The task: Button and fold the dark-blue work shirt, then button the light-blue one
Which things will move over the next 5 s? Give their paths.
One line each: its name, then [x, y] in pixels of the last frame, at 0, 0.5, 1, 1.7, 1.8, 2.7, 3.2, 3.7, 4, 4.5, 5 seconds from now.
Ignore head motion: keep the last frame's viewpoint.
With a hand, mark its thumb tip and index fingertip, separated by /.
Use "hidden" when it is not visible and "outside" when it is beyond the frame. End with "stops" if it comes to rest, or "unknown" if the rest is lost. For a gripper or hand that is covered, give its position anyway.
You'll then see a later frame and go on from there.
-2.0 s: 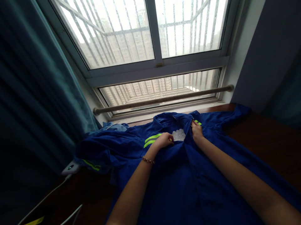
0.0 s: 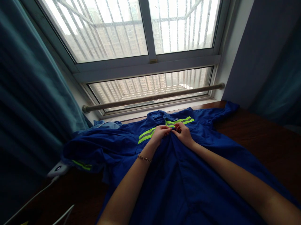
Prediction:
dark-blue work shirt: [173, 161] [177, 162] [179, 163] [177, 164] [177, 165] [178, 165] [180, 165] [180, 165] [181, 165] [182, 166] [176, 165]
left hand: [173, 129]/[172, 131] [176, 146]/[177, 143] [176, 137]/[178, 133] [175, 137]/[175, 137] [175, 138]/[175, 137] [176, 138]/[176, 139] [179, 140]/[181, 140] [181, 145]/[180, 139] [177, 139]/[177, 140] [175, 143]/[177, 143] [166, 130]/[166, 132]
right hand: [173, 130]/[173, 128] [186, 112]/[186, 112] [191, 113]/[192, 113] [173, 133]/[170, 135] [175, 140]/[173, 141] [176, 140]/[169, 131] [176, 146]/[180, 145] [182, 140]/[184, 140] [182, 135]/[186, 136] [191, 121]/[193, 123] [172, 128]/[167, 127]

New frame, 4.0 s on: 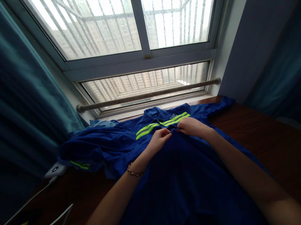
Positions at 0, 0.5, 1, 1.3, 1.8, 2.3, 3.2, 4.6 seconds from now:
dark-blue work shirt: [177, 160] [178, 161] [172, 160] [166, 161] [167, 162] stops
left hand: [173, 135]/[173, 136] [171, 139]/[173, 139] [162, 127]/[162, 128] [159, 127]/[158, 129] [162, 128]/[162, 133] [165, 134]/[166, 130] [167, 132]/[167, 134] [166, 135]/[167, 131]
right hand: [178, 131]/[181, 132] [186, 117]/[188, 119] [167, 125]/[162, 123] [161, 134]/[158, 134] [163, 132]/[164, 134] [165, 130]/[165, 128] [172, 118]/[172, 113] [166, 132]/[162, 129]

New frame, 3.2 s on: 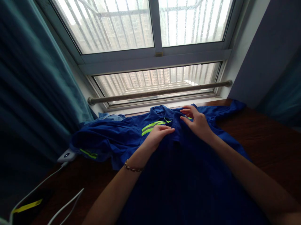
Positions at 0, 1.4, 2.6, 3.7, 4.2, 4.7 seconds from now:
dark-blue work shirt: [176, 161] [175, 161] [177, 157] [172, 155] [163, 133] [128, 152]
left hand: [176, 130]/[175, 132] [175, 133]/[176, 129] [141, 125]/[136, 122] [179, 148]/[182, 124] [144, 121]/[145, 110] [120, 144]/[118, 124]
right hand: [182, 117]/[182, 111] [175, 130]/[170, 126] [211, 101]/[209, 99] unknown

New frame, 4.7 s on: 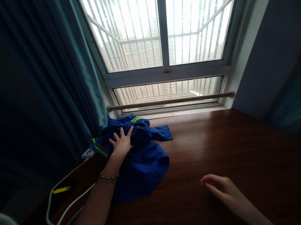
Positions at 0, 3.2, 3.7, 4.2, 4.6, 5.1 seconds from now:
dark-blue work shirt: [139, 153] [135, 154] [135, 154] [135, 154] [134, 147] [132, 147]

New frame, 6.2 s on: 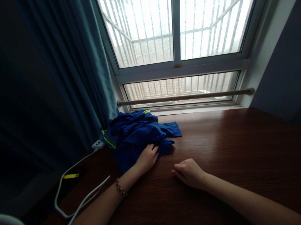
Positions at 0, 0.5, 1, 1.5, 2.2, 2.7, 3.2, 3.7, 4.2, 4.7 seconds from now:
dark-blue work shirt: [140, 139] [141, 142] [143, 144] [143, 144] [143, 145] [146, 144] [149, 146] [153, 144] [157, 146] [179, 155]
left hand: [158, 153]/[160, 148] [164, 159]/[169, 150] [182, 189]/[189, 167] [172, 168]/[175, 159] [169, 167]/[175, 157] [164, 161]/[169, 161] [170, 173]/[177, 164] [165, 163]/[170, 157] [171, 181]/[177, 167] [170, 167]/[176, 151]
right hand: [174, 171]/[180, 174] [174, 174]/[178, 176] [173, 190]/[166, 185] [178, 171]/[170, 165] [180, 160]/[179, 165] [176, 172]/[173, 155] [176, 167]/[174, 165] [182, 173]/[177, 165] [178, 169]/[173, 157] [185, 195]/[185, 187]

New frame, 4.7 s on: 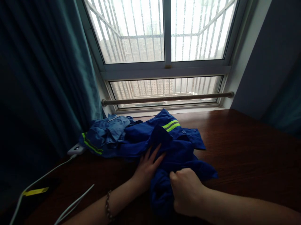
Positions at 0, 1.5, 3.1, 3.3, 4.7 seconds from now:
dark-blue work shirt: [169, 156] [171, 174] [190, 170] [189, 170] [178, 168]
left hand: [160, 169]/[166, 152] [167, 204]/[161, 201] [163, 168]/[168, 156] [166, 176]/[170, 160] [171, 199]/[167, 188]
right hand: [175, 196]/[175, 189] [168, 163]/[165, 155] [204, 130]/[204, 126] [195, 142]/[194, 138] [227, 183]/[222, 177]

